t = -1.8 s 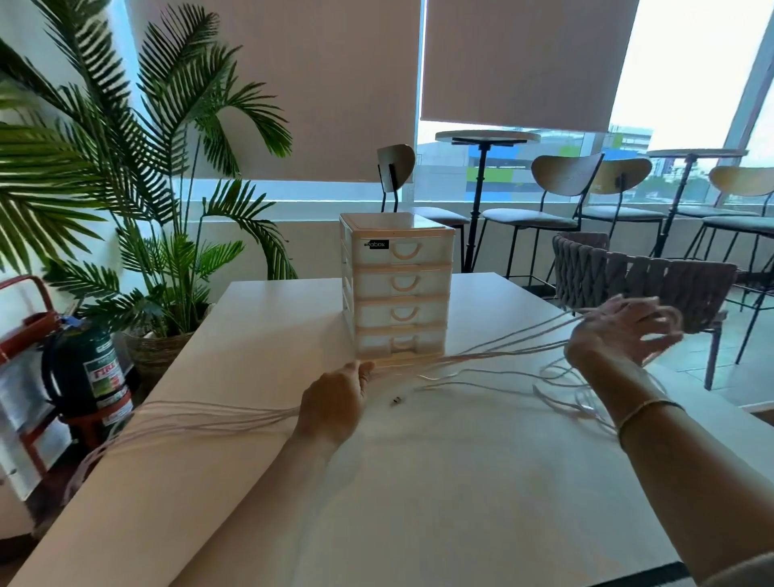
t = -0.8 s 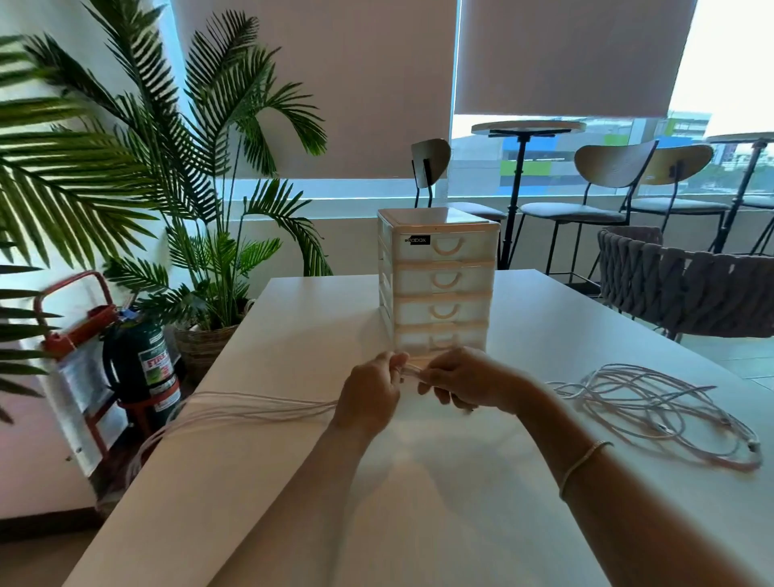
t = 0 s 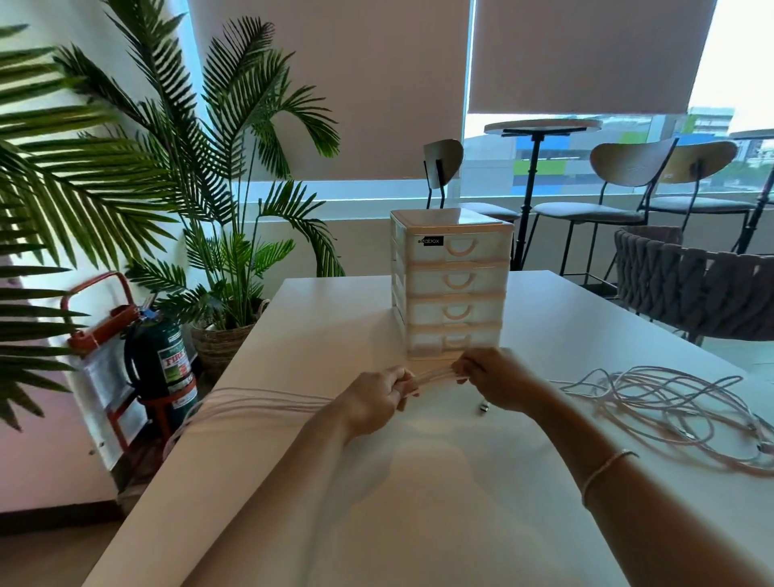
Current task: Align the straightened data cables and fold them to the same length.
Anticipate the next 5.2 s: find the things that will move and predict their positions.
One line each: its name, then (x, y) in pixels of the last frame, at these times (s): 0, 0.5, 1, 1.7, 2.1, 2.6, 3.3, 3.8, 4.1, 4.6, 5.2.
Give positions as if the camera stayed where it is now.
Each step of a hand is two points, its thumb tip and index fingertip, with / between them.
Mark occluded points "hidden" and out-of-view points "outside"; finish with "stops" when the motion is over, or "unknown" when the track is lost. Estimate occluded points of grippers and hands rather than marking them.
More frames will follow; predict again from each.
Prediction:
bundle of white data cables: (433, 375) (404, 371) (399, 368) (434, 380) (460, 382) (452, 380) (451, 376) (456, 384) (439, 378) (416, 364) (427, 358)
left hand: (410, 376)/(417, 389) (321, 356)/(323, 364) (281, 344)/(243, 374) (411, 349)/(409, 346) (448, 370)/(451, 382) (419, 373)/(430, 373) (434, 372)/(442, 374) (447, 376)/(446, 391) (399, 373)/(393, 382) (299, 373)/(298, 376) (352, 355)/(361, 332)
right hand: (459, 355)/(454, 371) (459, 362)/(454, 380) (479, 357)/(469, 371) (474, 360)/(470, 382) (468, 378)/(470, 380) (597, 369)/(596, 374) (458, 345)/(453, 362) (466, 355)/(464, 371) (481, 352)/(475, 367) (491, 335)/(490, 353) (505, 322)/(504, 342)

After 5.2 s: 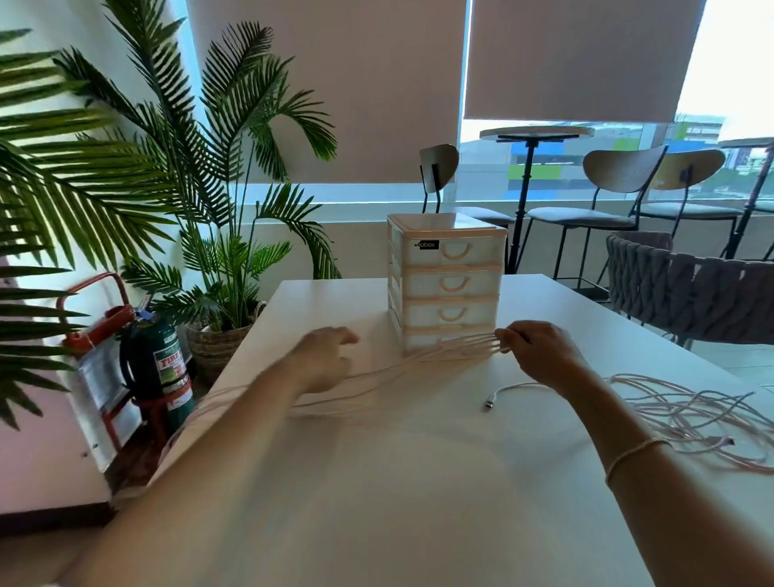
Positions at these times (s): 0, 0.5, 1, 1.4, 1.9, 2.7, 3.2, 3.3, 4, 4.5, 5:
bundle of white data cables: (423, 358) (444, 356) (440, 349) (436, 350) (431, 347) (426, 353) (450, 366) (444, 375) (433, 370) (414, 374) (416, 376)
left hand: (350, 355)/(359, 333) (428, 379)/(429, 385) (397, 387)/(420, 383) (371, 386)/(393, 392) (366, 386)/(338, 395) (295, 352)/(301, 337) (449, 356)/(445, 371) (436, 360)/(433, 371) (424, 363)/(423, 376) (404, 354)/(402, 368) (406, 358)/(405, 373)
right hand: (499, 324)/(498, 343) (497, 320)/(493, 336) (491, 310)/(487, 329) (491, 313)/(486, 332) (523, 299)/(519, 320) (484, 319)/(482, 338) (460, 357)/(465, 382) (451, 368)/(460, 391) (453, 360)/(439, 361) (422, 374)/(431, 402) (420, 380)/(432, 406)

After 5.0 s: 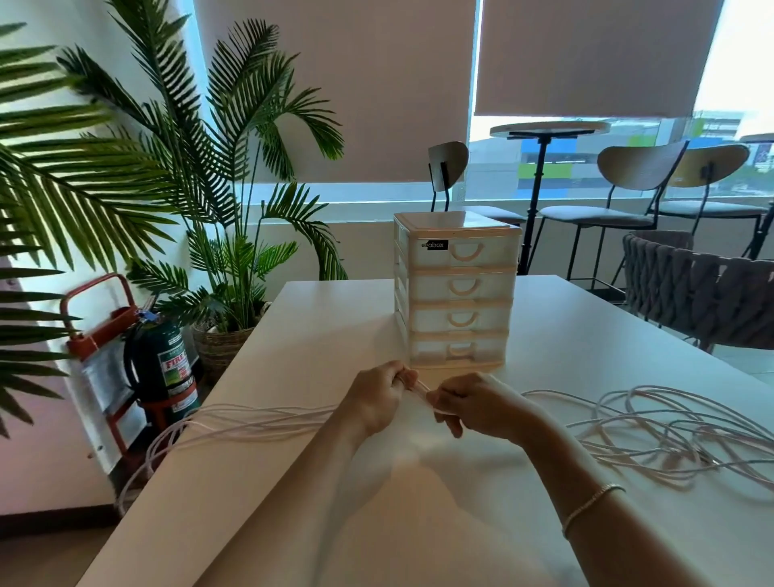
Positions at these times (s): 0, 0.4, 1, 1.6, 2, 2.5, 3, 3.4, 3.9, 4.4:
bundle of white data cables: (422, 387) (419, 382) (420, 388) (394, 371) (411, 377) (420, 391) (386, 378) (431, 375) (424, 389) (410, 381)
left hand: (411, 368)/(410, 384) (406, 361)/(402, 382) (389, 378)/(385, 388) (311, 370)/(304, 375) (372, 382)/(374, 369) (391, 396)/(396, 401) (199, 379)/(204, 373) (418, 365)/(419, 363) (393, 377)/(401, 380) (381, 363)/(388, 364)
right hand: (427, 392)/(439, 421) (433, 382)/(433, 409) (446, 375)/(451, 403) (457, 360)/(448, 363) (447, 365)/(442, 380) (442, 375)/(443, 391) (461, 358)/(461, 369) (443, 367)/(442, 383) (443, 390)/(444, 409) (426, 385)/(425, 408)

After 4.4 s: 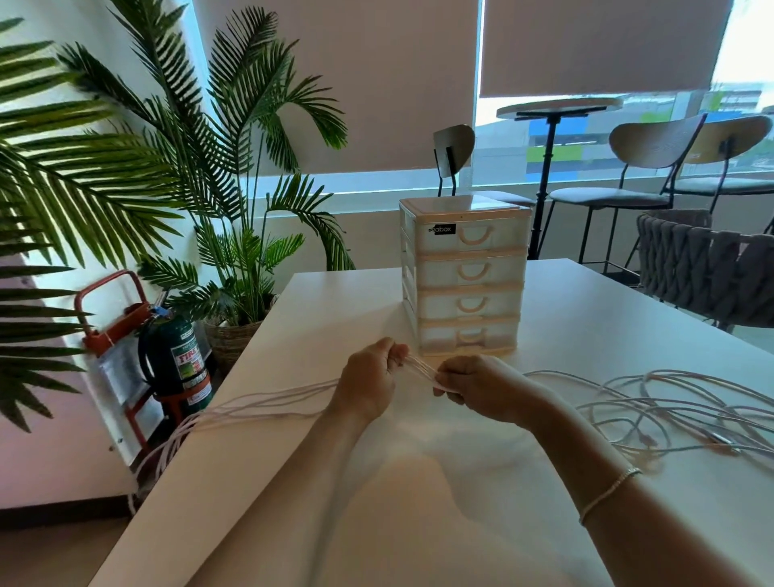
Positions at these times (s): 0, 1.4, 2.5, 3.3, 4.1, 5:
bundle of white data cables: (421, 368) (416, 376) (428, 386) (389, 360) (452, 377) (465, 348)
left hand: (391, 350)/(398, 351) (402, 353)/(396, 366) (403, 383)/(405, 391) (221, 354)/(192, 375) (454, 364)/(454, 379) (429, 352)/(436, 358)
right hand: (436, 372)/(437, 395) (424, 369)/(443, 401) (447, 380)/(452, 399) (462, 354)/(463, 372) (461, 375)/(467, 385) (619, 316)/(611, 316)

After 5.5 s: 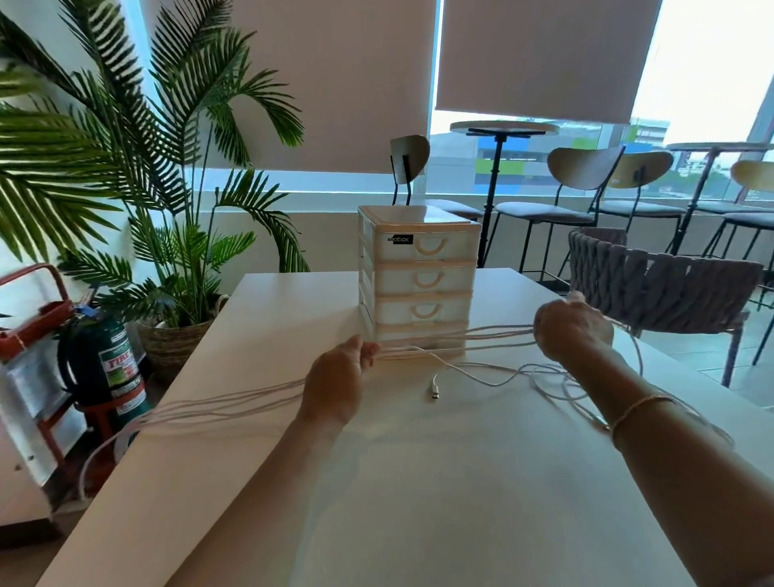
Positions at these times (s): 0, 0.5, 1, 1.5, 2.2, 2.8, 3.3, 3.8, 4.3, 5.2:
bundle of white data cables: (411, 347) (413, 332) (404, 345) (411, 344) (389, 355) (398, 371) (408, 377) (412, 384) (413, 368) (411, 385)
left hand: (369, 340)/(367, 347) (376, 344)/(373, 356) (343, 339)/(347, 342) (361, 344)/(362, 354) (378, 345)/(376, 364) (391, 354)/(395, 373) (398, 362)/(400, 383) (407, 370)/(407, 400) (399, 366)/(394, 391) (401, 372)/(404, 389)
right hand: (550, 328)/(550, 320) (560, 254)/(552, 258) (549, 357)/(551, 364) (568, 314)/(579, 304) (392, 338)/(396, 357) (406, 365)/(414, 390) (418, 364)/(420, 395) (421, 369)/(428, 396) (490, 369)/(477, 372) (420, 382)/(424, 407)

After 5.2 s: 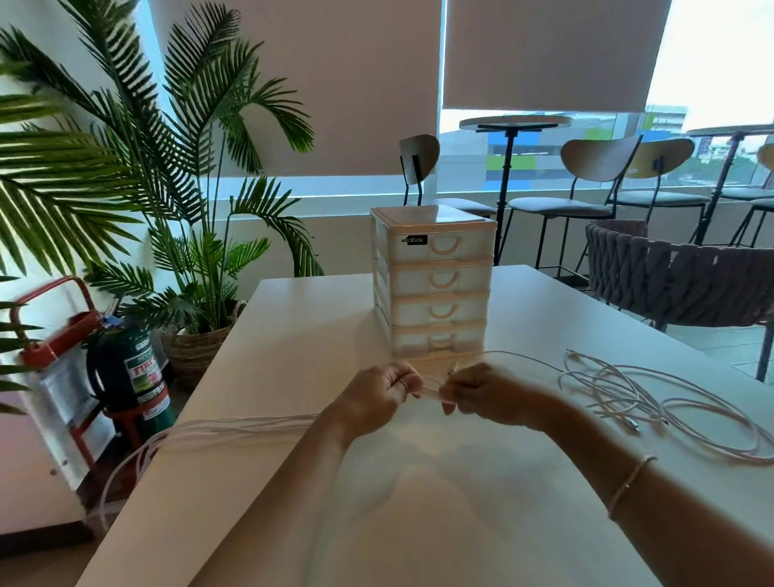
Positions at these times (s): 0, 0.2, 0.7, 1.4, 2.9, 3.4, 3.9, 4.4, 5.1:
bundle of white data cables: (431, 387) (439, 377) (393, 371) (421, 379) (444, 386) (436, 390) (442, 377) (422, 370) (434, 384)
left hand: (420, 373)/(423, 391) (427, 369)/(429, 382) (255, 373)/(253, 385) (398, 364)/(406, 370) (431, 372)/(424, 381) (428, 368)/(419, 372) (432, 365)/(422, 374) (415, 353)/(410, 362) (427, 370)/(419, 382)
right hand: (439, 384)/(444, 409) (451, 361)/(453, 384) (459, 352)/(453, 368) (428, 384)/(438, 417) (539, 370)/(533, 377) (449, 388)/(447, 390) (572, 332)/(574, 318) (429, 368)/(432, 395) (443, 365)/(448, 389)

